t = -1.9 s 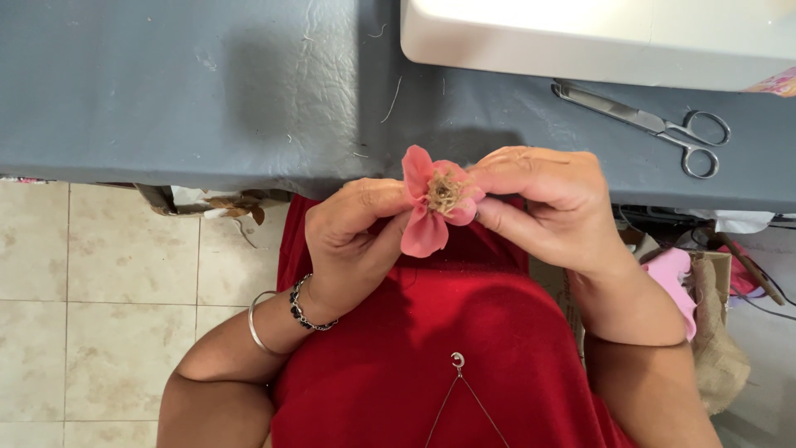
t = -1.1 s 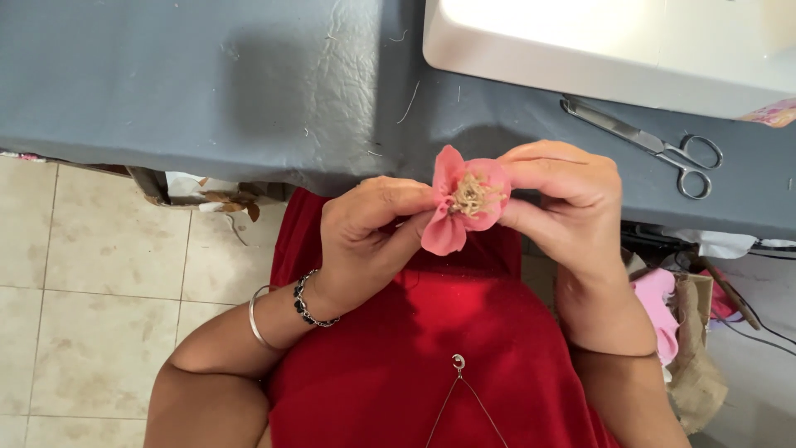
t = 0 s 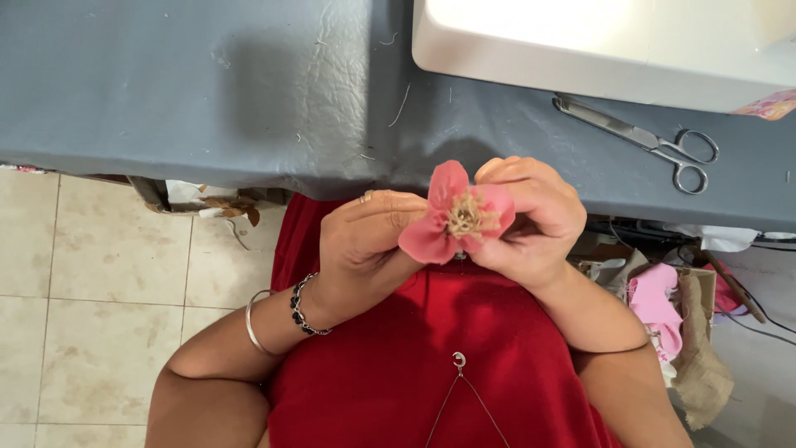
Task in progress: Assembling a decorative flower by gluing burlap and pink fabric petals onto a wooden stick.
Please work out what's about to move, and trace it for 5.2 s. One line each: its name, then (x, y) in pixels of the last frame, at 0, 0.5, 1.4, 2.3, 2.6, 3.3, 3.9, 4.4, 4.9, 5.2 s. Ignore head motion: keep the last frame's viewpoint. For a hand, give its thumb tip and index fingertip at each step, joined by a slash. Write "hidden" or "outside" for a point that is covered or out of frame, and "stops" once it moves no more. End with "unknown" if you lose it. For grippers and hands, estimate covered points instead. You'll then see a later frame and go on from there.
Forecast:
pink fabric and burlap flower on wooden stick: (458, 217) (464, 226) (423, 182) (433, 190) (445, 199) (450, 217) outside outside hidden outside
white sewing thread: hidden hidden hidden hidden hidden hidden hidden hidden outside (574, 86)
left hand: (445, 238)/(446, 223) (436, 232)/(439, 216) (413, 214)/(421, 208) (421, 218)/(403, 231) (427, 217)/(426, 212) (441, 241)/(421, 228) outside outside unknown
right hand: (458, 231)/(476, 206) (479, 215)/(485, 209) (485, 220)/(485, 197) (470, 244)/(489, 241) (477, 228)/(504, 233) (500, 246)/(528, 231) outside outside outside (643, 63)/(627, 57)

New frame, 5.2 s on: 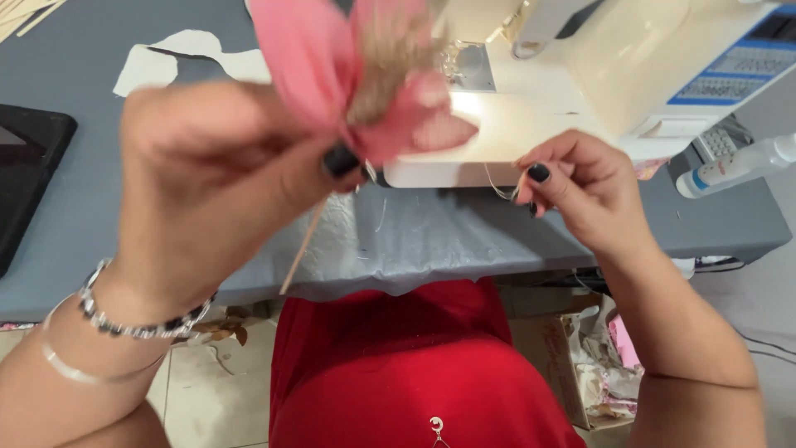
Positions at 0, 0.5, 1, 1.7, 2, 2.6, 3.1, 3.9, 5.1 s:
pink fabric and burlap flower on wooden stick: (367, 93) (546, 279) (516, 257) (513, 262) (525, 258) (561, 235) (548, 242) (556, 227) (555, 220)
white sewing thread: (498, 187) hidden hidden (497, 246) (513, 222) (522, 214) (529, 207) (521, 194) (516, 239)
left hand: (350, 162)/(358, 129) (512, 293)/(522, 286) (491, 270)/(499, 270) (469, 256)/(443, 274) (488, 253)/(468, 274) (506, 225)/(516, 235) (503, 240)/(496, 253) (496, 218)/(524, 224) (515, 231)/(519, 233)
right hand: (534, 169)/(524, 165) (517, 228)/(505, 231) (481, 286)/(461, 291) (522, 331)/(491, 327) (533, 274)/(543, 266) (521, 218)/(519, 206) (546, 304)/(543, 294) (518, 261)/(499, 252) (525, 260)/(520, 262)

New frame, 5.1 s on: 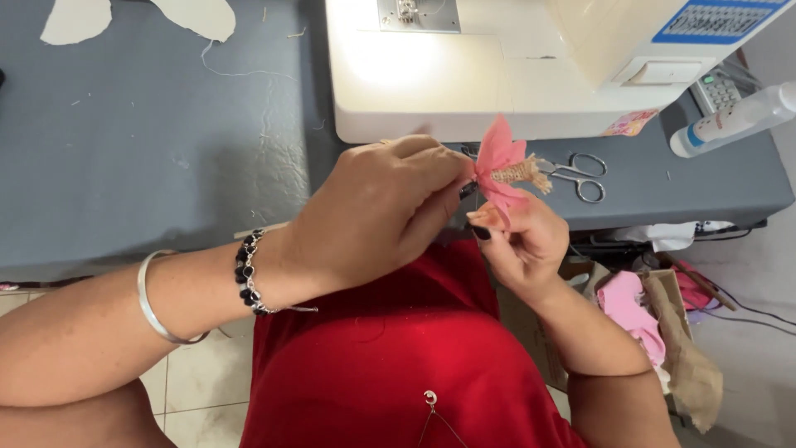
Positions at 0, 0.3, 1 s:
pink fabric and burlap flower on wooden stick: (500, 173) (505, 202) (508, 182)
white sewing thread: (478, 199) (488, 166) (488, 161)
left hand: (454, 186)/(461, 189) (467, 215)/(486, 221) (471, 187)/(474, 196)
right hand: (486, 223)/(482, 224) (481, 223)/(486, 213) (486, 235)/(491, 242)

